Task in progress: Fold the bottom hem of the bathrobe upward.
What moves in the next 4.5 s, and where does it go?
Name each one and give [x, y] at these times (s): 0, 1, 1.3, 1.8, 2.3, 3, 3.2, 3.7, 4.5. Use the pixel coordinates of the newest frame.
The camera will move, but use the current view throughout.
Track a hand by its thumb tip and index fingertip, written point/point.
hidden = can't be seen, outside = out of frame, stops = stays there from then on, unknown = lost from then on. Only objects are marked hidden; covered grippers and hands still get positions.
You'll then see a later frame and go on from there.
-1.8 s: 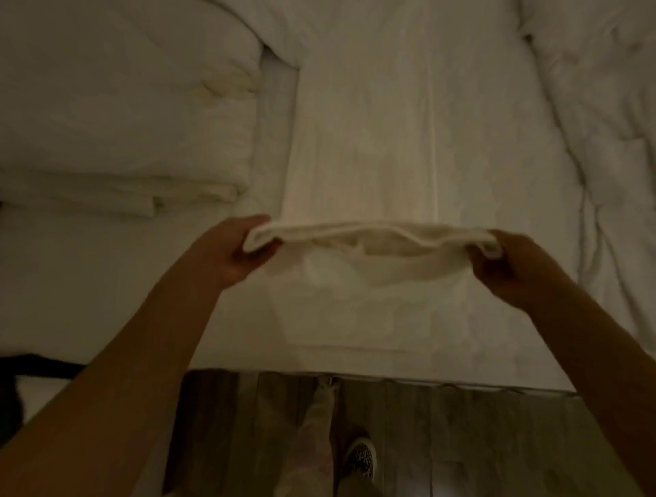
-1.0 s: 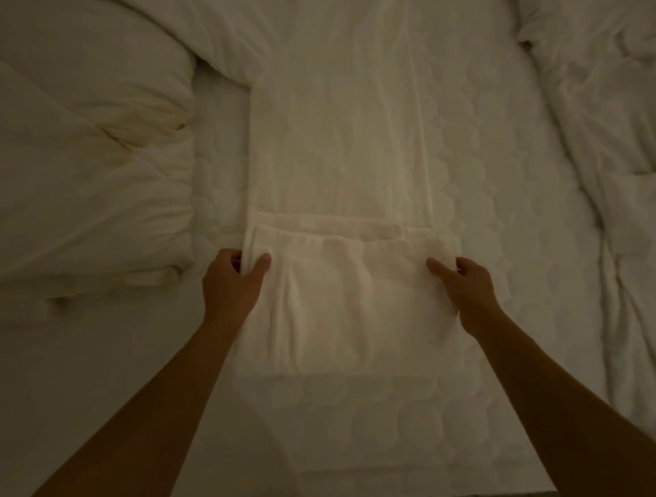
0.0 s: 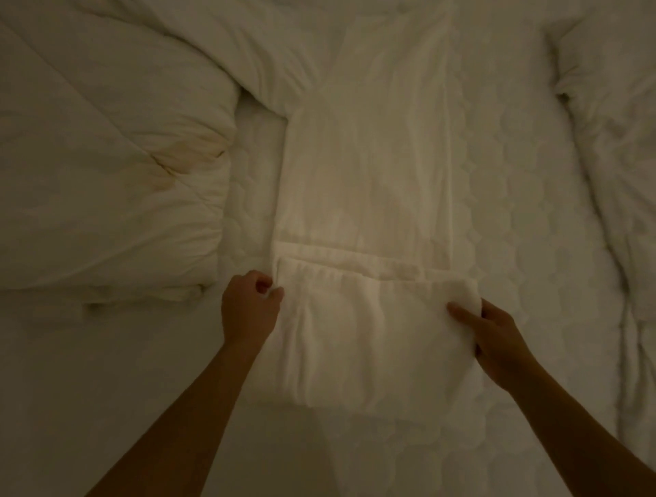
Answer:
white bathrobe: [364, 220] [365, 212] [364, 217] [370, 207] [374, 208] [333, 108] [333, 106] [333, 91] [365, 120]
left hand: [280, 288]/[269, 283] [261, 351]/[250, 318] [318, 359]/[314, 322] [280, 328]/[275, 328] [361, 274]/[347, 239] outside outside outside/[82, 1] outside/[330, 11]
right hand: [450, 304]/[450, 294] [431, 341]/[456, 311] [381, 363]/[391, 325] [443, 329]/[446, 329] [383, 282]/[399, 247] [283, 133]/[319, 123] [291, 133]/[320, 118] [245, 97]/[274, 82] [434, 81]/[439, 101]

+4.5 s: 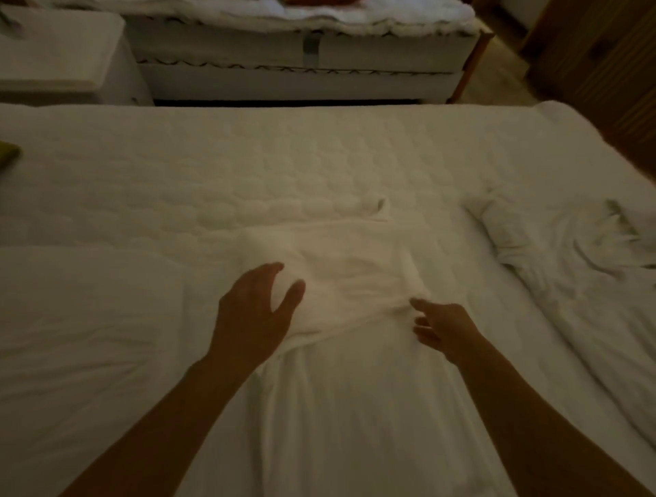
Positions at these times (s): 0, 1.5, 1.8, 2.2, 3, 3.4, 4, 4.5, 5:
white bathrobe: [354, 379] [347, 376] [358, 400] [370, 441] outside [476, 495] [348, 306] [338, 305] [337, 306]
left hand: [303, 282]/[283, 269] [312, 281]/[296, 250] [311, 307]/[295, 276] [310, 311]/[292, 284] outside outside [288, 318]/[243, 306] [305, 296]/[289, 265] [293, 247]/[270, 228]
right hand: [407, 301]/[414, 312] [335, 264]/[348, 231] [348, 277]/[349, 242] [400, 328]/[413, 288] outside outside/[608, 404] [414, 296]/[427, 267] [371, 277]/[379, 251] [365, 234]/[380, 212]

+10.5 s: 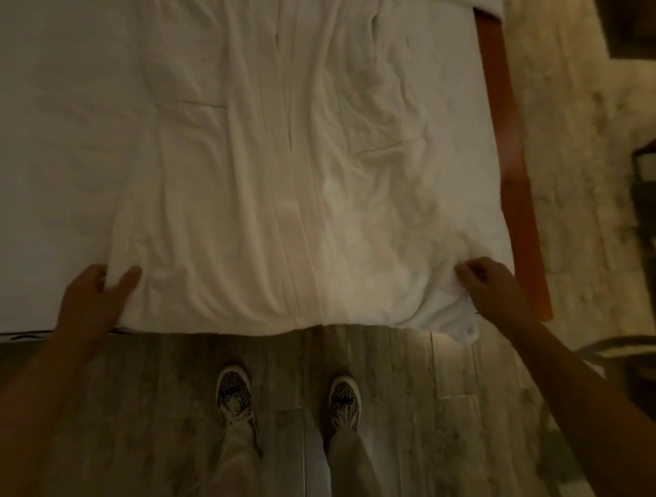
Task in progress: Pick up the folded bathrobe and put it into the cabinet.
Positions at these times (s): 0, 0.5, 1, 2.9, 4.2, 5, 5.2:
white bathrobe with pockets: [292, 128] [289, 130] [299, 123] [299, 123] [303, 26] outside outside
left hand: [137, 265]/[126, 274] [76, 310]/[77, 325] [150, 286]/[137, 289] [214, 165]/[188, 173] outside outside outside
right hand: [455, 263]/[459, 267] [490, 282]/[480, 301] [416, 287]/[435, 284] [324, 237]/[328, 244] outside outside outside

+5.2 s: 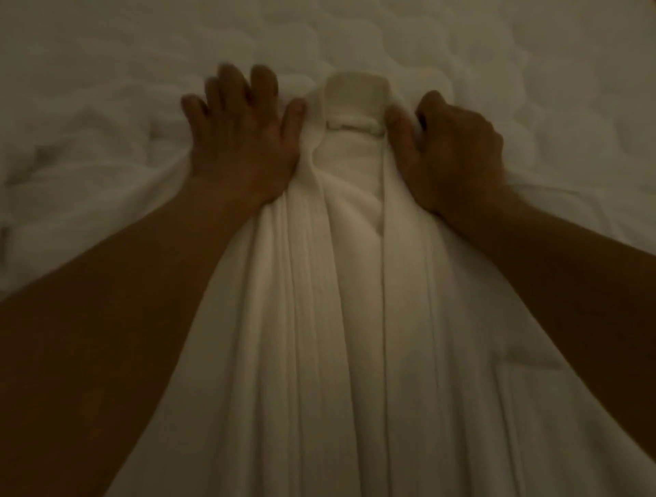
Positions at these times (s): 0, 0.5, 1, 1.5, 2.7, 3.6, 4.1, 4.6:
white bathrobe with pockets: [354, 359] [391, 415] [322, 432] [154, 394] [129, 402] hidden hidden hidden
left hand: [291, 99]/[255, 86] [433, 283]/[411, 217] [160, 124]/[175, 120] outside outside unknown
right hand: [398, 111]/[425, 133] [406, 128]/[424, 118] [182, 260]/[267, 178] [141, 292]/[179, 217] [143, 296]/[182, 221] unknown

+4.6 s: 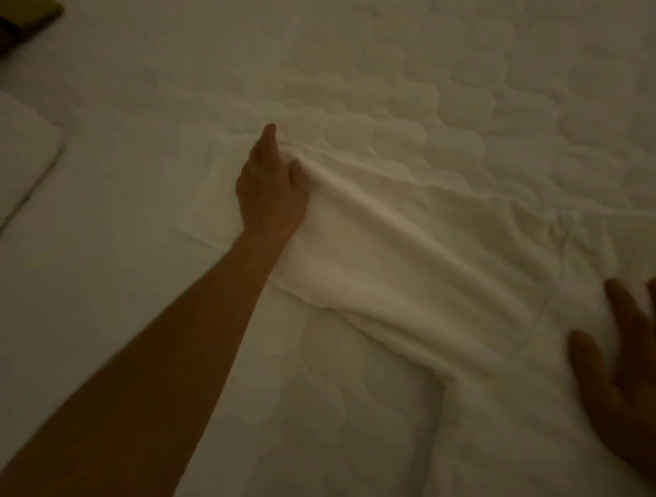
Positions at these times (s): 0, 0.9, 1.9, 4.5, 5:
white bathrobe with pockets: hidden outside [573, 452] outside outside

